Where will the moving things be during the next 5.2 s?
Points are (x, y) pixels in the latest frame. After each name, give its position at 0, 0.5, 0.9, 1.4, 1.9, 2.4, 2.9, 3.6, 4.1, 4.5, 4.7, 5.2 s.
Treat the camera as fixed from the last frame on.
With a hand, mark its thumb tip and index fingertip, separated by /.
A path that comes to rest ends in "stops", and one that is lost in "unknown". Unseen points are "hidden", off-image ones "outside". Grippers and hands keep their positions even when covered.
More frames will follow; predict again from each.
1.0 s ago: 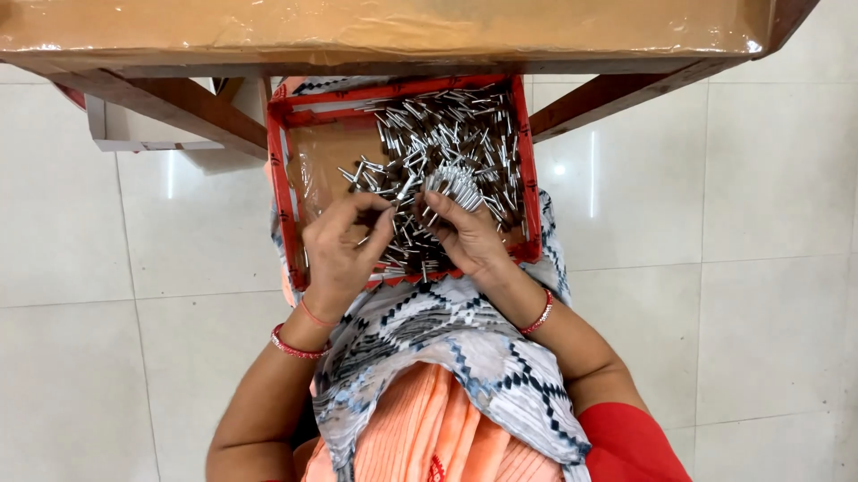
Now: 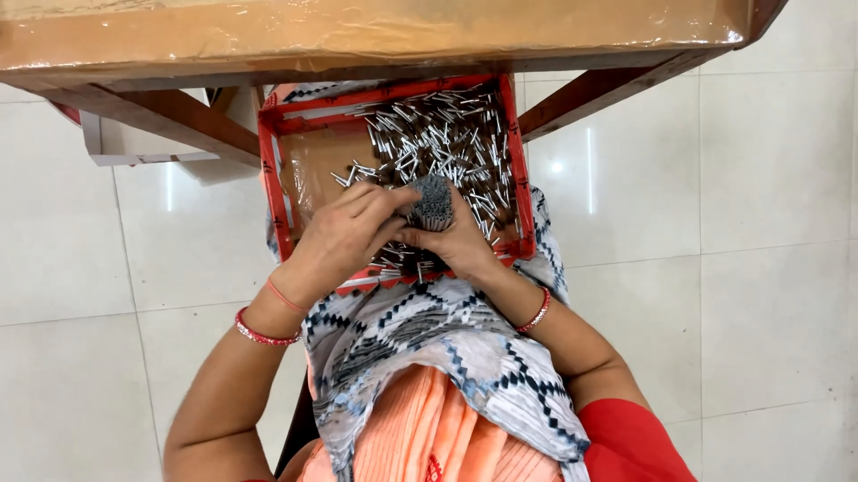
bundle of small metal-stemmed brushes: (429, 205) (432, 195) (446, 189) (443, 188) (443, 195) (437, 211) (431, 215) (423, 220) (420, 207) (418, 216) (410, 223) (458, 198)
left hand: (401, 221)/(411, 194) (407, 215)/(403, 192) (418, 228)/(414, 214) (428, 223)/(428, 201) (409, 206)/(413, 191) (437, 251)/(455, 176) (437, 265)/(455, 218) (340, 234)/(334, 217) (299, 251)/(298, 236) (337, 239)/(336, 220) (383, 267)/(388, 248) (365, 245)/(359, 234)
right hand: (403, 233)/(414, 194) (418, 205)/(416, 189) (430, 191)/(426, 182) (430, 198)/(427, 182) (425, 214)/(421, 188) (416, 230)/(409, 200) (427, 243)/(419, 204) (409, 230)/(406, 218) (401, 222)/(402, 200) (406, 225)/(409, 205) (406, 231)/(398, 223) (441, 216)/(447, 191)

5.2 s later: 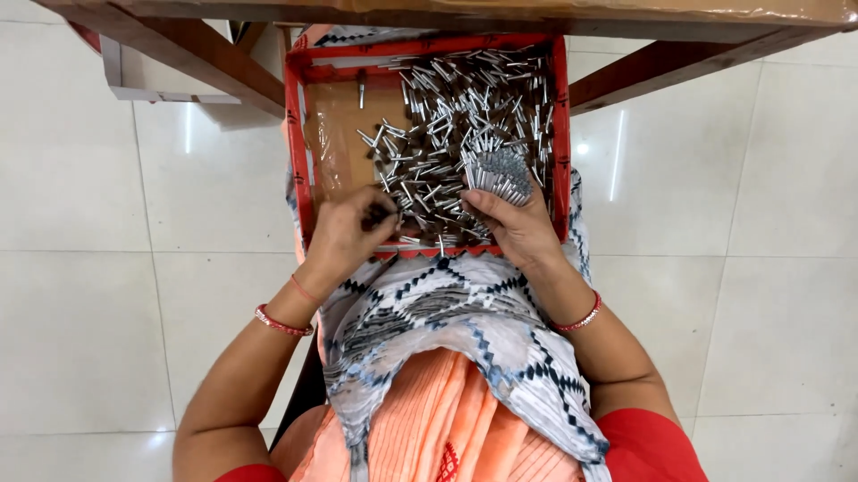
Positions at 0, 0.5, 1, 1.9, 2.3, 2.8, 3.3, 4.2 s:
bundle of small metal-stemmed brushes: (496, 178) (479, 179) (493, 174) (480, 179) (475, 186) (494, 168) (478, 181) (481, 203)
left hand: (394, 219)/(388, 207) (441, 208)/(438, 184) (421, 194)/(429, 173) (431, 194)/(431, 172) (453, 179)/(454, 169) (451, 201)/(447, 185) (463, 209)/(453, 129) (471, 241)/(507, 182)
right hand: (476, 196)/(485, 169) (455, 188)/(465, 166) (473, 182)/(479, 162) (463, 198)/(460, 181) (455, 203)/(456, 173) (487, 176)/(474, 162) (463, 200)/(466, 170) (448, 222)/(444, 176)

